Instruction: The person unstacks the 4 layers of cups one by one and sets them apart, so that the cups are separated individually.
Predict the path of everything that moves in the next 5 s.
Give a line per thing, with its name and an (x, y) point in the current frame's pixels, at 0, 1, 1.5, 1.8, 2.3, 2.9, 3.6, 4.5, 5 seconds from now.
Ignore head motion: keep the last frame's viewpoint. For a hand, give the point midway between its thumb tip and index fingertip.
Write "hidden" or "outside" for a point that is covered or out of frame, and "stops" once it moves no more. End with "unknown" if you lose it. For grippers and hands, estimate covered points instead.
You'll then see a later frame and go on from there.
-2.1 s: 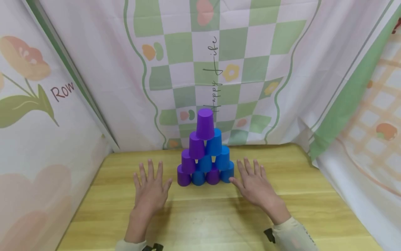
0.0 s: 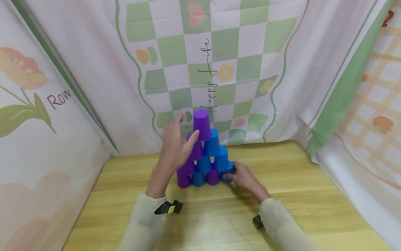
purple plastic cup: (202, 125) (202, 123) (200, 123) (192, 125) (178, 133) (153, 150) (136, 162) (129, 174) (129, 179)
left hand: (199, 122) (211, 116) (210, 116) (204, 118) (189, 127) (162, 143) (144, 156) (136, 169) (136, 175)

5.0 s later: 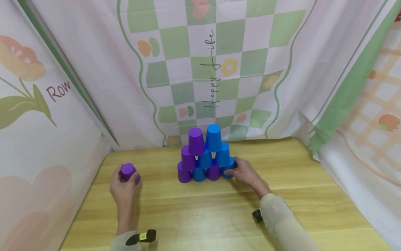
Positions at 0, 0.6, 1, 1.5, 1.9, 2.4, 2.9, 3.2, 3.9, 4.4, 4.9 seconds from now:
purple plastic cup: (130, 174) (132, 180) stops
left hand: (137, 169) (139, 175) (139, 177) (139, 178) (139, 178) (139, 178) (136, 175) (134, 171) (140, 159) (162, 156) (185, 149)

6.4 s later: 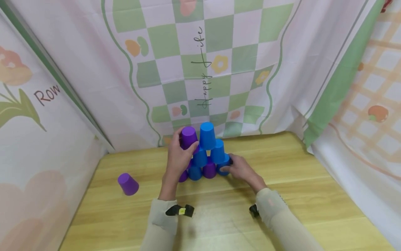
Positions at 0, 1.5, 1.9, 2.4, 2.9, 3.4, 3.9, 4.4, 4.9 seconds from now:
purple plastic cup: (190, 138) (173, 144) (165, 148) (156, 154) (151, 159) (149, 162) (148, 165) (148, 167) (145, 169)
left hand: (200, 135) (183, 140) (175, 144) (165, 150) (161, 155) (158, 158) (157, 162) (157, 163) (155, 166)

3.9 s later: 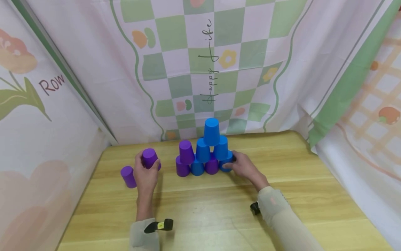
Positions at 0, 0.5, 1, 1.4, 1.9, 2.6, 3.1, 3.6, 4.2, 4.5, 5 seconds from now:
purple plastic cup: (151, 159) (152, 162) (149, 164) (149, 165) (149, 166) stops
left hand: (161, 156) (161, 158) (158, 160) (158, 162) stops

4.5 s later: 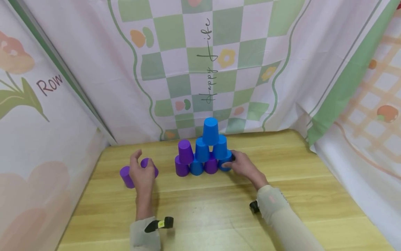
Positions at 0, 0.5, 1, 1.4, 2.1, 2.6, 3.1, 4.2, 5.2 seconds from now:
blue plastic cup: (211, 131) (211, 131) (211, 131) (211, 131) (211, 131) (211, 131) (211, 131) (209, 133) (204, 138)
left hand: (154, 155) (158, 150) (167, 146) (177, 141) (195, 134) (209, 129) (218, 127) (220, 129) (214, 134)

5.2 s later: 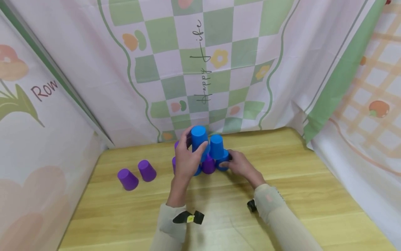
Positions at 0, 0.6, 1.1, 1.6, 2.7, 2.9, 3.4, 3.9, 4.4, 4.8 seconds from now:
blue plastic cup: (200, 139) (196, 143) (190, 144) (179, 148) (165, 156) (164, 161) (153, 168) (139, 178) (136, 184) (135, 187)
left hand: (209, 134) (205, 138) (199, 139) (189, 143) (173, 150) (171, 155) (162, 164) (148, 175) (144, 183) (142, 185)

